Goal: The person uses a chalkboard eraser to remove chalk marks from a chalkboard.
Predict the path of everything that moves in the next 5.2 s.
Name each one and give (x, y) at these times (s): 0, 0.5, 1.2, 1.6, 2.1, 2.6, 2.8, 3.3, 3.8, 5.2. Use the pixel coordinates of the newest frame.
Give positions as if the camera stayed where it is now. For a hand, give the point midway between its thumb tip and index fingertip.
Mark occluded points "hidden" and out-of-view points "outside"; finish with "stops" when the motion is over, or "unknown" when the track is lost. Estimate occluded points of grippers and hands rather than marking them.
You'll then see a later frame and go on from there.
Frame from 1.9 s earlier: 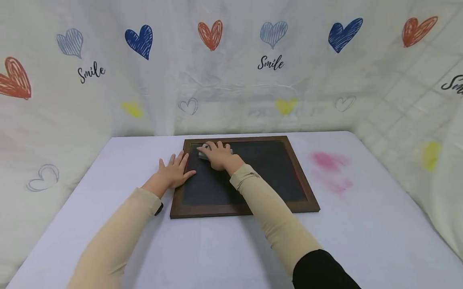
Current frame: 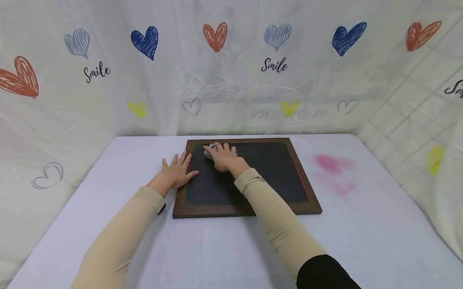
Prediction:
gray chalkboard eraser: (211, 151) (269, 146) (217, 152) (210, 153) (265, 145) (235, 154) (218, 168) (239, 152) (253, 144) (225, 154)
right hand: (215, 152) (271, 145) (220, 153) (214, 153) (267, 144) (238, 156) (221, 171) (242, 154) (255, 143) (227, 156)

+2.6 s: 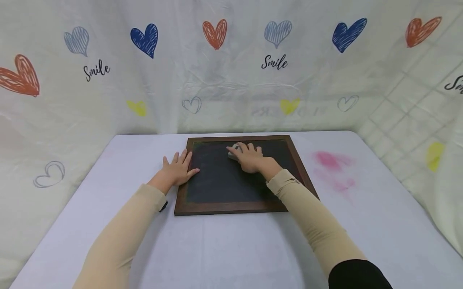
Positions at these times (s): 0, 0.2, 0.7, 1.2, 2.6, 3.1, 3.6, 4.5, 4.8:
gray chalkboard eraser: (235, 152) (219, 166) (239, 150) (253, 141) (225, 152) (207, 179) (252, 148) (277, 142) (284, 139)
right hand: (238, 154) (222, 168) (243, 151) (255, 141) (228, 154) (211, 183) (256, 148) (281, 140) (289, 138)

